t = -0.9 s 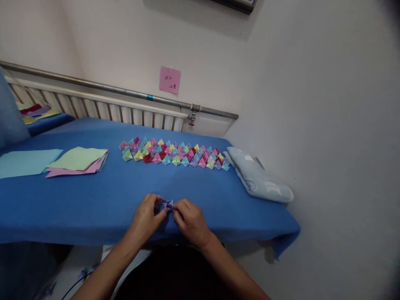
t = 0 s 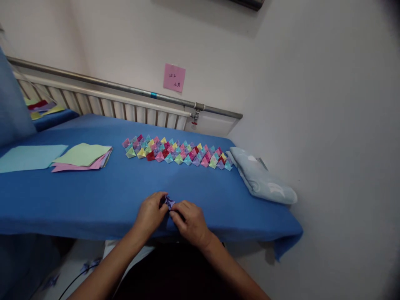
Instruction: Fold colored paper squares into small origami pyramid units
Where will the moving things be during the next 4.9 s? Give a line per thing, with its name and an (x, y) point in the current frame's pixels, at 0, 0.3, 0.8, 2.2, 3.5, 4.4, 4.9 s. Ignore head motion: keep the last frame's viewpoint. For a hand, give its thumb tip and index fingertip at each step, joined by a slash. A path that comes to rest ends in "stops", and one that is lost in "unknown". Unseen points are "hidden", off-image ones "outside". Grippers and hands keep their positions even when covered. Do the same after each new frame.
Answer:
left hand: (163, 203)/(169, 194) (165, 202)/(171, 195) (164, 201)/(170, 196) (165, 196)/(168, 196) stops
right hand: (172, 211)/(170, 213) (177, 201)/(174, 208) (176, 199)/(174, 200) (174, 197)/(172, 200) (172, 196)/(171, 200) (173, 206)/(169, 197) (172, 203)/(173, 196)

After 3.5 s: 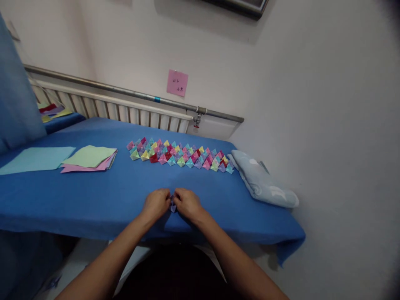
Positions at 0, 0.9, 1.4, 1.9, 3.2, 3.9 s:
left hand: (167, 196)/(168, 199) (167, 195)/(176, 192) (167, 193)/(174, 190) (166, 199)/(169, 198) (167, 195)/(171, 199) (174, 196)/(171, 192)
right hand: (174, 196)/(173, 200) (176, 206)/(172, 197) (174, 203)/(176, 196) (176, 201)/(174, 197) (176, 196)/(174, 199) (176, 195)/(173, 198)

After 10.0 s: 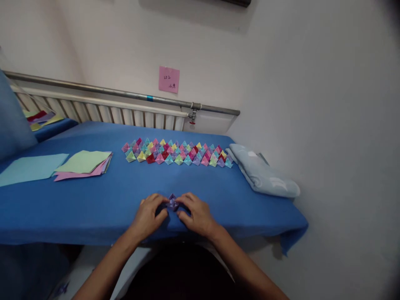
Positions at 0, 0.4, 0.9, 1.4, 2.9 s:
left hand: (163, 207)/(168, 202) (169, 197)/(170, 197) (164, 195)/(168, 196) (169, 206)/(168, 205) (168, 202)/(165, 201)
right hand: (180, 210)/(175, 202) (176, 195)/(174, 197) (177, 196)/(175, 195) (177, 206)/(172, 204) (184, 200)/(179, 202)

